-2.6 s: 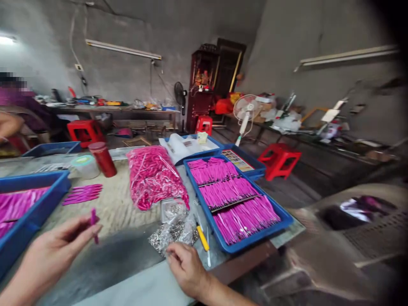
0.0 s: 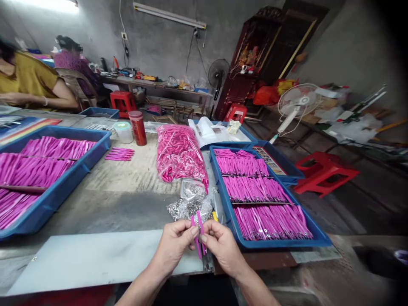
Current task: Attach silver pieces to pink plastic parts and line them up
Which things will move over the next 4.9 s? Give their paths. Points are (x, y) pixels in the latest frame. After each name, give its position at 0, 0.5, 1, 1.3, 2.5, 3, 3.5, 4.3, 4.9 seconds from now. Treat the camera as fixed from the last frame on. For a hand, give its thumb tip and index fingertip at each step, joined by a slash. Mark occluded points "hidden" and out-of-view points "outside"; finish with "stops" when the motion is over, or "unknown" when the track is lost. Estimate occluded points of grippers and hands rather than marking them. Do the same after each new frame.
pink plastic strip: (196, 237) (194, 238) (193, 239) (192, 239) (188, 233) (183, 263) (192, 230) (173, 214) (172, 212)
pink plastic strip: (202, 233) (198, 238) (197, 239) (196, 239) (191, 233) (185, 264) (193, 230) (174, 213) (174, 213)
left hand: (202, 228)/(200, 238) (199, 229)/(196, 240) (199, 229)/(196, 240) (199, 229)/(195, 240) (194, 223)/(191, 233) (195, 249)/(185, 262) (193, 231)/(195, 234) (170, 215)/(172, 215) (170, 215)/(171, 215)
right hand: (199, 235)/(205, 238) (195, 240)/(199, 243) (195, 240)/(199, 244) (194, 241)/(198, 245) (190, 234)/(195, 239) (193, 238)/(200, 248) (194, 220)/(199, 233) (170, 178)/(172, 179) (174, 180)/(173, 184)

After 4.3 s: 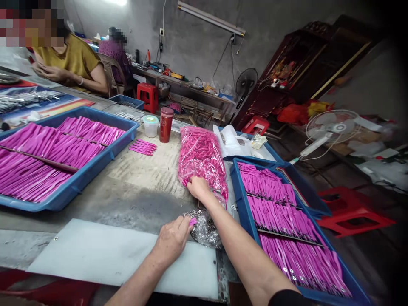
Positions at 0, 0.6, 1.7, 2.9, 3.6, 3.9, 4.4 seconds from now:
pink plastic strip: (192, 223) (191, 221) (203, 239) (203, 251) (204, 256) stops
pink plastic strip: (194, 223) (193, 222) (204, 240) (205, 253) (205, 257) stops
shiny dark pink plastic cap: hidden (193, 183) (216, 235) (217, 251) (216, 255) stops
left hand: (190, 224)/(190, 223) (190, 224)/(190, 223) (201, 244)/(200, 241) (201, 256)/(200, 251) (203, 261)/(200, 257) stops
right hand: (191, 182)/(191, 182) (196, 186)/(194, 189) (223, 234)/(215, 235) (226, 248)/(219, 250) (222, 248)/(219, 259) stops

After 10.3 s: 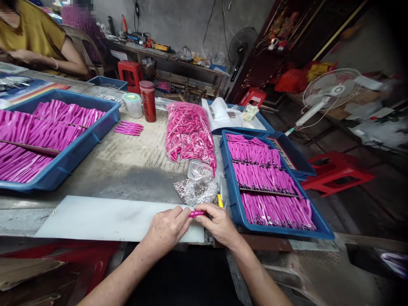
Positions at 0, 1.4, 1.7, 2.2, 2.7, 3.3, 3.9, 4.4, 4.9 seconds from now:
pink plastic strip: (191, 214) (184, 209) stops
shiny dark pink plastic cap: (198, 213) (190, 208) stops
left hand: (190, 218)/(189, 216) (183, 211)/(181, 211) stops
right hand: (195, 217)/(193, 212) (202, 191)/(200, 193) (202, 190)/(201, 192) (192, 203)/(194, 212) (192, 205)/(193, 213) (201, 189)/(200, 193) stops

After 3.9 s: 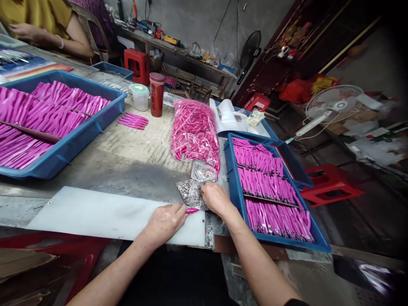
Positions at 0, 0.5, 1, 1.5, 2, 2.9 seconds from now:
right hand: (204, 191)/(203, 195) (205, 192)/(203, 194) (205, 191)/(203, 197) (194, 210)/(195, 218) stops

